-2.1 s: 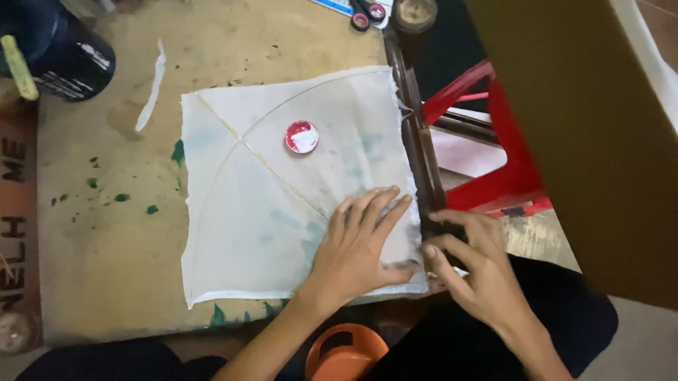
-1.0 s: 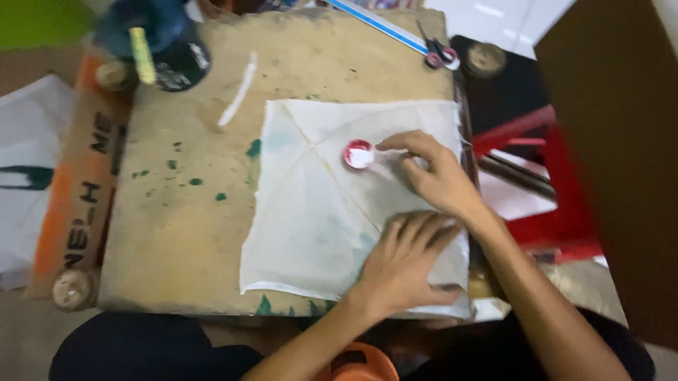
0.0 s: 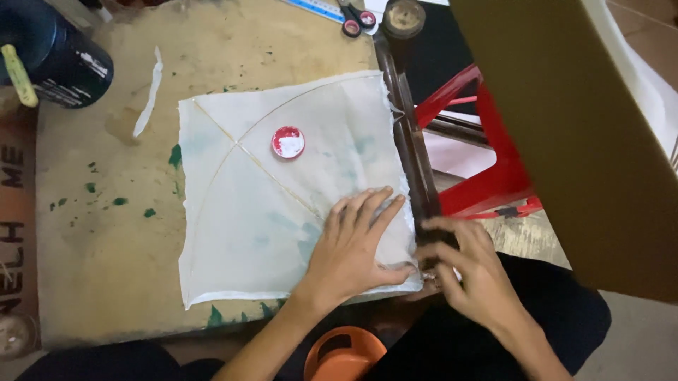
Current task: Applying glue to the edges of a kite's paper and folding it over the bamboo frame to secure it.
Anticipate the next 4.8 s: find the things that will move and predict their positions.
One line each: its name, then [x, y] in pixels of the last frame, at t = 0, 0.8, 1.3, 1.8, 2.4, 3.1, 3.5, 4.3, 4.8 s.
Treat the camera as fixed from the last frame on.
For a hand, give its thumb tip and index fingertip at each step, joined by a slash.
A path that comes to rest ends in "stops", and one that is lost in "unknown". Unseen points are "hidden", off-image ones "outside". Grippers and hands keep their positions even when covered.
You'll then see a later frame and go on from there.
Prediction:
left hand: [411, 266]/[403, 197] [404, 273]/[387, 209] [403, 272]/[390, 208] [412, 279]/[404, 198] [412, 289]/[401, 198] [411, 288]/[402, 199] [412, 286]/[401, 198] [404, 290]/[400, 198] [408, 242]/[402, 195]
right hand: [444, 262]/[421, 260] [287, 158]/[286, 133] [310, 151]/[298, 134] [434, 255]/[418, 249] [442, 271]/[420, 274] [437, 277]/[413, 256] [437, 279]/[419, 274] [440, 290]/[422, 283] [455, 273]/[426, 267]

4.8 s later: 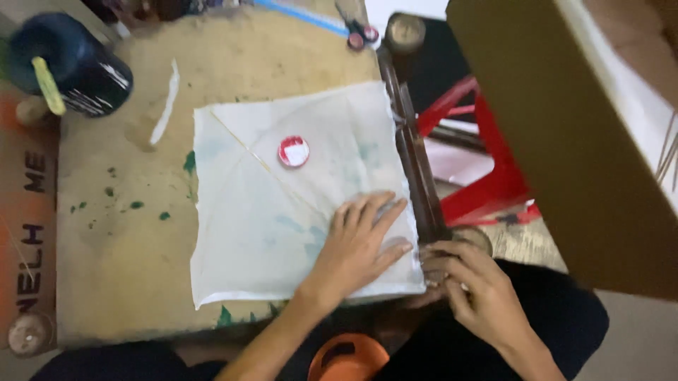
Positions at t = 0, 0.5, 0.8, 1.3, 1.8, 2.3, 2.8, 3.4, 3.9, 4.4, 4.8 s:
white paper kite with bamboo frame: [299, 197] [299, 197] [302, 205] [300, 209] [302, 210] [301, 207] [287, 209] [260, 189] [262, 178] stops
small red cap of white glue: [293, 151] [293, 151] [293, 151] [299, 151] [346, 60] stops
left hand: [409, 245]/[404, 200] [399, 235]/[402, 196] [356, 200]/[354, 167] [308, 161]/[293, 116] [351, 76]/[355, 24] [298, 147]/[289, 115] [262, 155]/[273, 118] [284, 133]/[303, 110] [318, 255]/[331, 257] [338, 254]/[336, 249] [343, 258]/[341, 246]
right hand: [454, 274]/[426, 269] [355, 102]/[347, 74] [354, 99]/[343, 73] [375, 102]/[366, 77] [397, 95]/[394, 62] [372, 100]/[362, 73] [374, 123]/[369, 104] [364, 217]/[382, 172] [393, 251]/[369, 224] [388, 241]/[368, 226] [388, 247]/[365, 240]

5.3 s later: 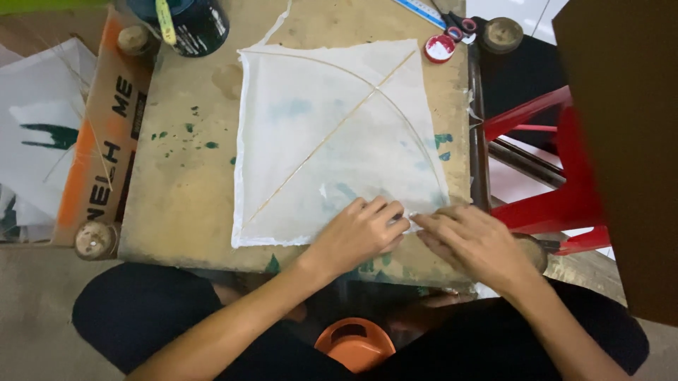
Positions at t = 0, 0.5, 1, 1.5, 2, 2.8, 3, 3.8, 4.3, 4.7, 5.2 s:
left hand: [400, 233]/[403, 220] [397, 235]/[402, 224] [400, 237]/[405, 221] [401, 226]/[396, 223] [401, 227]/[395, 225] [401, 219]/[387, 225] [400, 218]/[386, 223] [431, 225]/[431, 218] [436, 225]/[431, 220] [436, 222]/[429, 220] [420, 222]/[421, 203]
right hand: [429, 235]/[418, 223] [417, 239]/[417, 225] [417, 243]/[420, 218] [411, 237]/[417, 210] [421, 236]/[424, 206] [412, 227]/[420, 186] [412, 227]/[421, 186] [451, 236]/[452, 199] [454, 236]/[451, 208] [448, 233]/[452, 200] [444, 222]/[460, 187]

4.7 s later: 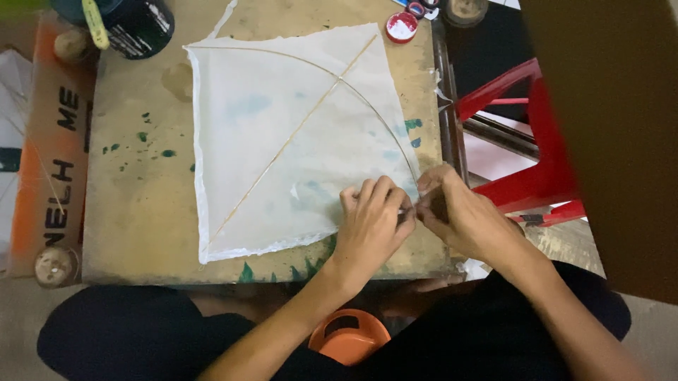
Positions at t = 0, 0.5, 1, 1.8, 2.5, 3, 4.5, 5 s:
left hand: [408, 213]/[401, 212] [392, 215]/[391, 195] [384, 211]/[374, 164] [337, 237]/[343, 210] [332, 231]/[340, 200] [331, 228]/[339, 200] [333, 228]/[327, 199] [334, 226]/[311, 195]
right hand: [421, 223]/[423, 189] [416, 213]/[430, 175] [409, 208]/[415, 160] [365, 228]/[363, 212] [357, 233]/[356, 217] [362, 226]/[363, 207] [374, 218]/[377, 190] [366, 218]/[379, 189]

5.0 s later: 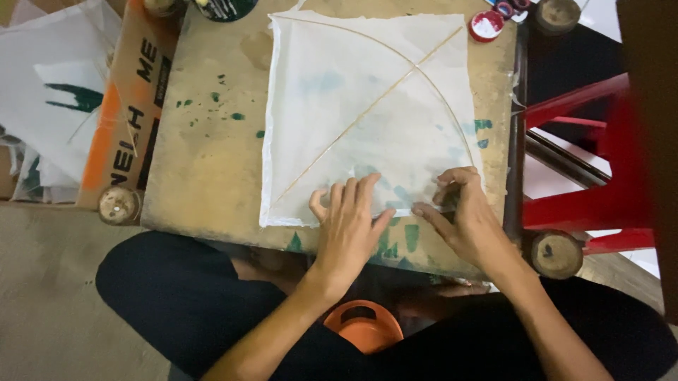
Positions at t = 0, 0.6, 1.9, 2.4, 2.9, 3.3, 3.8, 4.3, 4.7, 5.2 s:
white paper kite with bamboo frame: [371, 119] [361, 117] [359, 114] [361, 116] [360, 116] [362, 115] [362, 114] [348, 118] [346, 125] [339, 129]
left hand: [390, 212]/[374, 178] [381, 207]/[373, 174] [344, 218]/[343, 192] [341, 215]/[340, 188] [352, 213]/[334, 178] [346, 211]/[325, 176] [356, 209]/[341, 174] [321, 225]/[328, 202] [327, 237]/[327, 208] [328, 244]/[328, 215]
right hand: [422, 210]/[443, 183] [443, 199]/[464, 172] [370, 222]/[371, 187] [371, 222]/[372, 183] [375, 213]/[384, 176] [399, 210]/[407, 175] [398, 208]/[409, 173] [359, 216]/[359, 185] [393, 204]/[400, 173] [348, 239]/[348, 204]

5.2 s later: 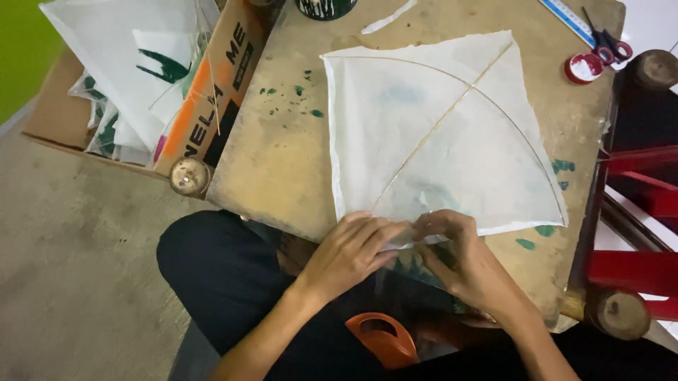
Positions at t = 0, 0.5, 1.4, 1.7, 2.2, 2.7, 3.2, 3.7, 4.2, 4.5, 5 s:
white paper kite with bamboo frame: [436, 142] [437, 134] [437, 137] [439, 137] [439, 135] [440, 137] [439, 137] [445, 134] [452, 139] [450, 137] [464, 126]
left hand: [395, 253]/[408, 225] [390, 251]/[403, 230] [408, 254]/[417, 241] [409, 256]/[418, 234] [404, 252]/[403, 219] [408, 247]/[409, 210] [415, 245]/[406, 202] [417, 237]/[416, 194] [379, 260]/[383, 233] [368, 253]/[377, 229] [376, 249]/[390, 226]
right hand: [421, 253]/[432, 219] [419, 249]/[420, 240] [434, 256]/[435, 226] [432, 255]/[439, 219] [431, 248]/[437, 209] [442, 244]/[450, 205] [450, 236]/[466, 201] [472, 234]/[492, 197] [407, 246]/[410, 220] [400, 259]/[401, 223] [406, 246]/[403, 216]

